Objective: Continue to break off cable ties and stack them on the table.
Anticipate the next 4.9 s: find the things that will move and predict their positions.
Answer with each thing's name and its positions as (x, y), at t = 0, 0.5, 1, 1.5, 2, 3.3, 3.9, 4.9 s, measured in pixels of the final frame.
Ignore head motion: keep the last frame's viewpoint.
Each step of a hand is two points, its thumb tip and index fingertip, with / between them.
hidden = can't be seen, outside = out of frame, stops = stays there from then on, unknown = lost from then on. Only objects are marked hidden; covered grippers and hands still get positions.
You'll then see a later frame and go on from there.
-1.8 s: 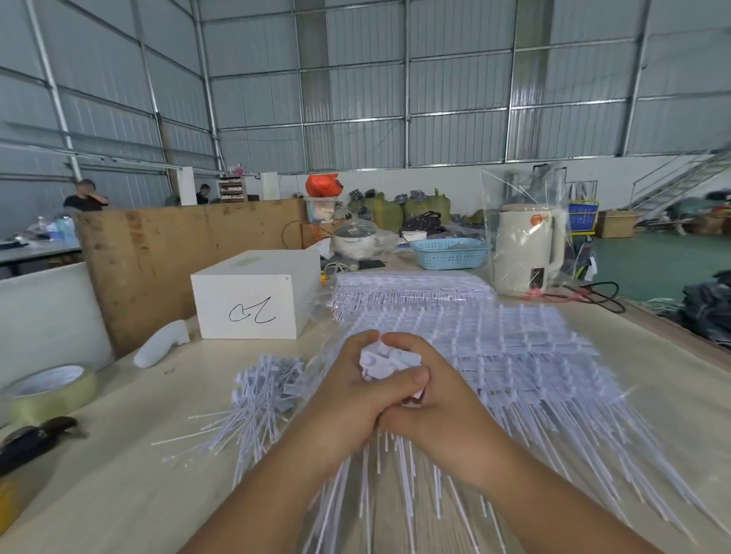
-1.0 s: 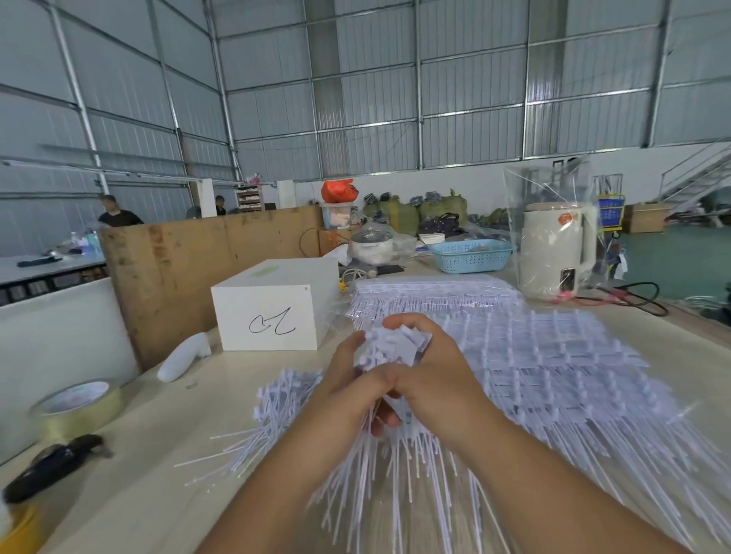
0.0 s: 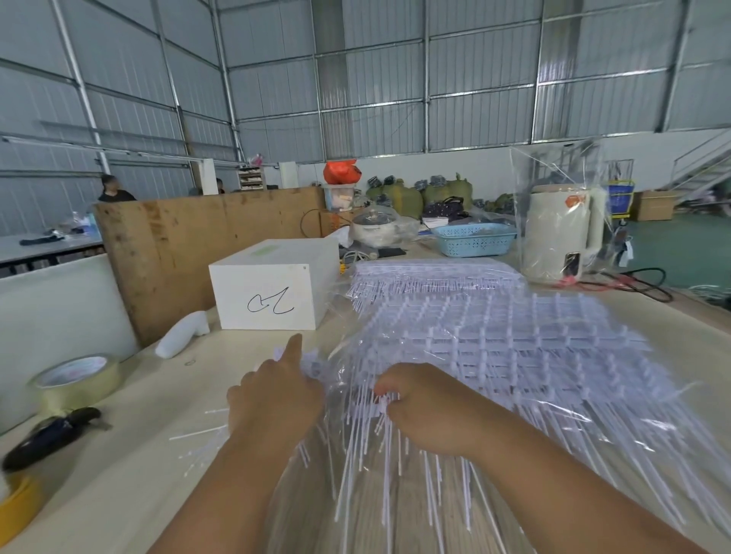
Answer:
strip of white cable ties: hidden (388, 379) (383, 379) (391, 396) (390, 346) (395, 355) (383, 334) (387, 318)
left hand: (309, 368)/(296, 329) (384, 374)/(383, 378) (356, 360)/(381, 355) (364, 392)/(369, 355) (372, 377)/(373, 369) (351, 352)/(366, 354) (321, 338)/(329, 339) (347, 317)/(360, 300)
right hand: (395, 399)/(375, 391) (390, 380)/(381, 390) (400, 348)/(392, 365) (395, 363)/(393, 375) (397, 317)/(399, 333) (395, 361)/(419, 370) (391, 317)/(425, 332) (371, 323)/(418, 334)

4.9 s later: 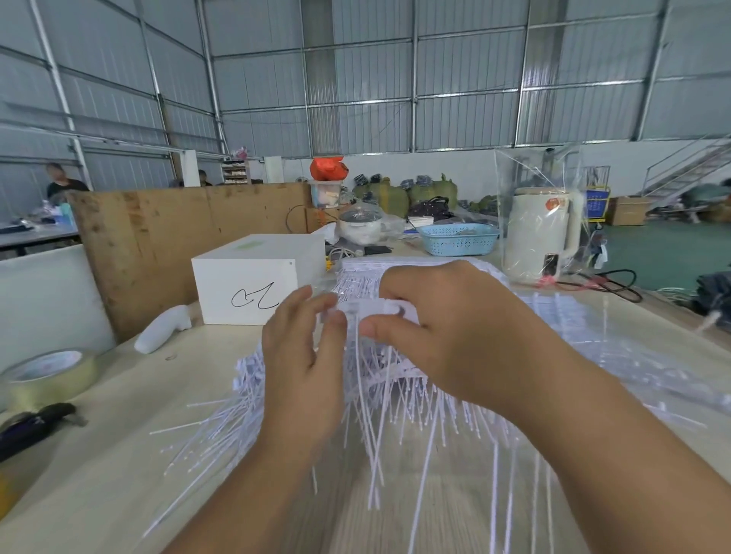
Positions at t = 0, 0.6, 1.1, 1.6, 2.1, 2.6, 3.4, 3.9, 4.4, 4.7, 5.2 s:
strip of white cable ties: (375, 312) (395, 325) (390, 308) (399, 349) (401, 368) (401, 322) (403, 348) (387, 302) (395, 331) (410, 324) (415, 303)
left hand: (334, 311)/(347, 295) (390, 338)/(375, 278) (367, 316)/(368, 328) (398, 355)/(388, 352) (411, 385)/(397, 365) (419, 371)/(401, 326) (365, 332)/(344, 331) (345, 300)/(384, 306) (379, 320)/(363, 329) (365, 308)/(368, 312) (354, 299)/(359, 310)
right hand: (358, 316)/(404, 327) (378, 330)/(401, 343) (360, 302)/(386, 302) (398, 401)/(413, 394) (382, 429)/(415, 418) (422, 321)/(404, 334) unknown

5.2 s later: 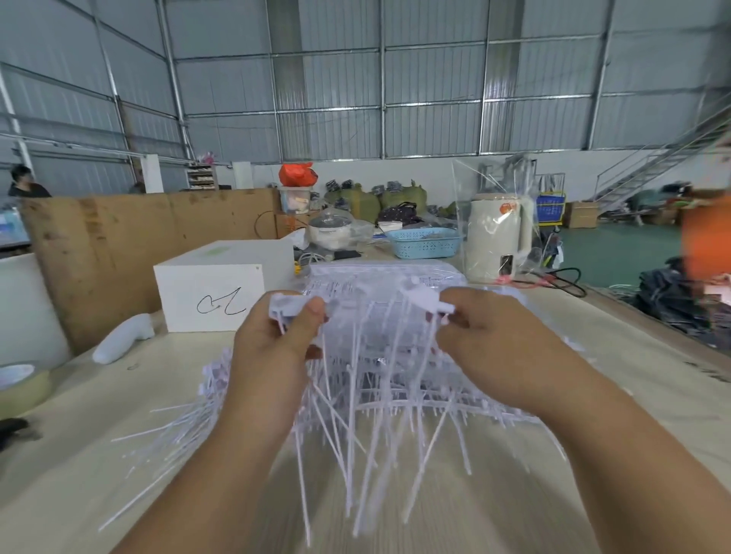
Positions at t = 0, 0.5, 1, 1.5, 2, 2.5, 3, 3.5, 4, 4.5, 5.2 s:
strip of white cable ties: (368, 299) (383, 303) (388, 339) (383, 357) (381, 364) (378, 354) (394, 326) (378, 367) (370, 359) (369, 347) (375, 359)
left hand: (313, 297)/(317, 308) (336, 314)/(320, 313) (356, 331)/(368, 337) (398, 358)/(391, 344) (385, 345)/(368, 385) (365, 332)/(354, 374) (279, 302)/(288, 332) (372, 333)/(387, 365) (354, 344)/(361, 361) (359, 330)/(367, 351) (350, 348)/(367, 345)
right hand: (440, 323)/(443, 339) (461, 291)/(467, 322) (434, 308)/(450, 328) (387, 359)/(395, 372) (383, 365)/(389, 371) (358, 362)/(379, 374) (378, 315)/(408, 347) (382, 375)/(368, 344) (362, 374)/(368, 372) (359, 348)/(394, 376) (371, 366)/(369, 343)

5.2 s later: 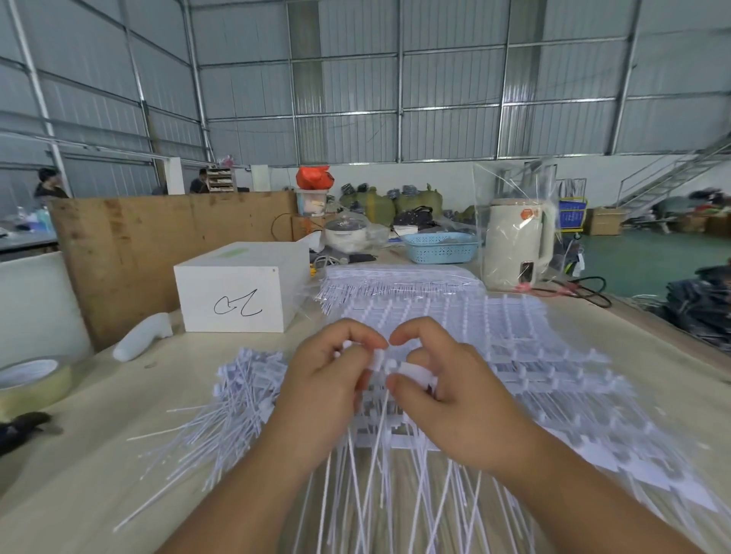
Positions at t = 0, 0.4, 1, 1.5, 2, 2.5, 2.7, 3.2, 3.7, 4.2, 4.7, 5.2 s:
strip of white cable ties: (394, 369) (387, 372) (396, 373) (395, 367) (387, 348) (420, 312) (390, 343) (388, 381) (377, 369) (392, 363) (402, 366) (396, 336)
left hand: (368, 356)/(386, 354) (417, 388)/(408, 373) (394, 378)/(397, 376) (392, 368)/(389, 355) (364, 334)/(371, 337) (307, 321)/(308, 318) (320, 331)/(328, 332) (407, 398)/(410, 381) (404, 387)/(410, 376) (374, 359)/(381, 358) (392, 360)/(388, 369) (378, 335)/(378, 342)
right hand: (389, 376)/(388, 352) (387, 389)/(376, 333) (374, 384)/(405, 398) (395, 376)/(413, 394) (390, 348)/(406, 379) (419, 312)/(430, 358) (383, 346)/(397, 375) (381, 396)/(371, 338) (393, 360)/(372, 318) (387, 386)/(410, 394) (403, 372)/(404, 386) (402, 332)/(399, 352)

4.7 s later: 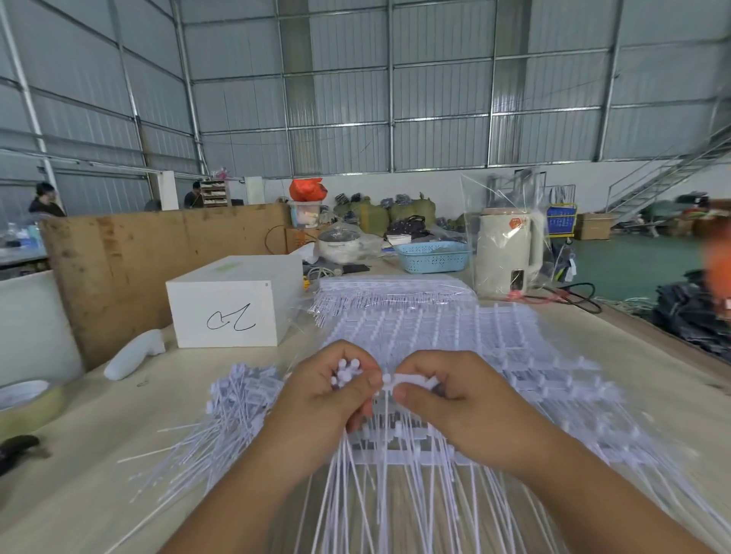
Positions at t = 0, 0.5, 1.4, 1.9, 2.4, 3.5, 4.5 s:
strip of white cable ties: (392, 380) (385, 351) (372, 356) (377, 363) (374, 371) (376, 388) (392, 372)
left hand: (382, 375)/(378, 383) (367, 351)/(367, 358) (360, 347)/(352, 354) (360, 337)/(367, 360) (398, 377)/(397, 373) (400, 405)/(412, 398) (390, 373)/(387, 367)
right hand: (393, 387)/(394, 400) (391, 346)/(388, 367) (389, 348)/(387, 384) (379, 364)/(397, 401) (380, 369)/(380, 416) (374, 427)/(388, 314) (389, 380)/(405, 397)

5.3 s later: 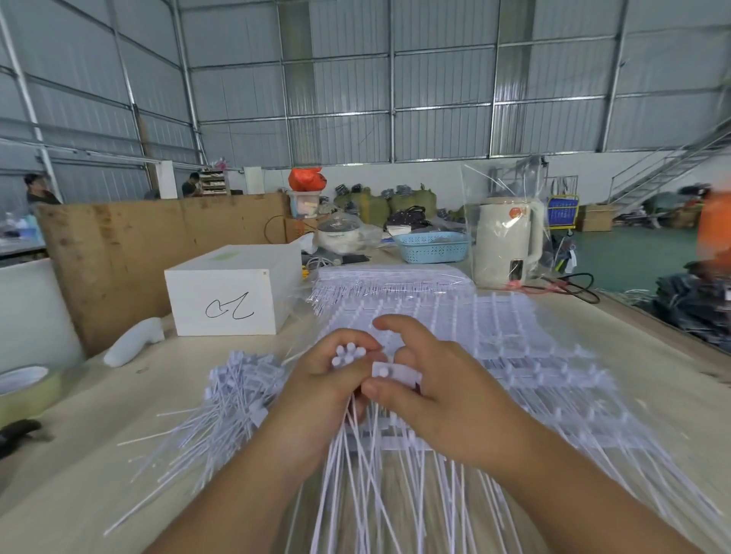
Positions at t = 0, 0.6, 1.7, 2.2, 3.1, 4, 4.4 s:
strip of white cable ties: (386, 370) (376, 370) (374, 359) (422, 338) (371, 365) (368, 350) (361, 346)
left hand: (389, 366)/(384, 354) (404, 380)/(389, 369) (372, 353)/(358, 342) (324, 336)/(313, 326) (397, 383)/(384, 368) (357, 341)/(348, 331) (352, 331)/(337, 322)
right hand: (364, 384)/(364, 324) (366, 385)/(369, 312) (364, 373)/(371, 393) (400, 328)/(434, 363) (367, 389)/(365, 318) (375, 353)/(398, 385) (370, 340)/(380, 375)

